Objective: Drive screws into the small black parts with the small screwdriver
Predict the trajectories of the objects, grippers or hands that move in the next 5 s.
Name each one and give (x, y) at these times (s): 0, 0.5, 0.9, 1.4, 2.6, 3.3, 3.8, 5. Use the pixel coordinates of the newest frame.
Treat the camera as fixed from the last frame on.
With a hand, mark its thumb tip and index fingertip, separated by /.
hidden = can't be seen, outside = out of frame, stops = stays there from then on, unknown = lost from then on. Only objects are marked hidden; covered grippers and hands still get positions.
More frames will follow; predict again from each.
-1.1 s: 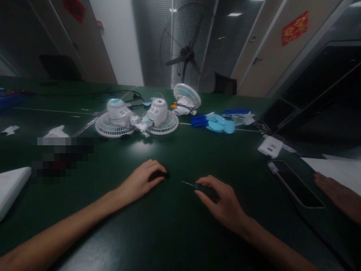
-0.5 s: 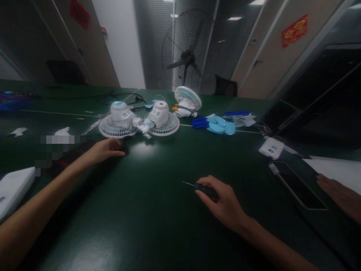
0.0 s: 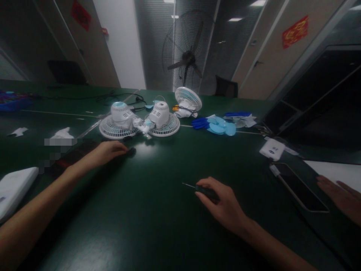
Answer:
small black plastic part: (131, 152) (132, 152) (131, 151) (136, 152) hidden (169, 184) (172, 193) hidden
small dark-handled screwdriver: (204, 190) (202, 190) (202, 190) (202, 190) (202, 191) (199, 195) (199, 197) (207, 188)
left hand: (125, 154)/(128, 152) (120, 154)/(123, 152) (126, 149)/(129, 147) (133, 149)/(133, 148) (136, 149)/(136, 144) (165, 187)/(171, 183) (171, 198)/(178, 192) (145, 161)/(150, 161)
right hand: (200, 193)/(197, 188) (199, 194)/(197, 189) (200, 194)/(196, 188) (199, 194)/(196, 189) (199, 194)/(196, 189) (197, 199)/(194, 192) (196, 201)/(193, 195) (202, 190)/(199, 185)

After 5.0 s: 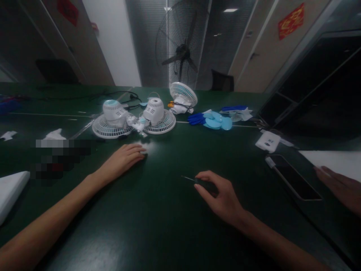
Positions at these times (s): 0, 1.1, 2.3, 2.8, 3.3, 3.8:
left hand: (140, 160)/(146, 159) (135, 159)/(142, 156) (132, 153)/(132, 150) (131, 152)/(130, 151) (136, 154)/(137, 152) (134, 153)/(133, 152)

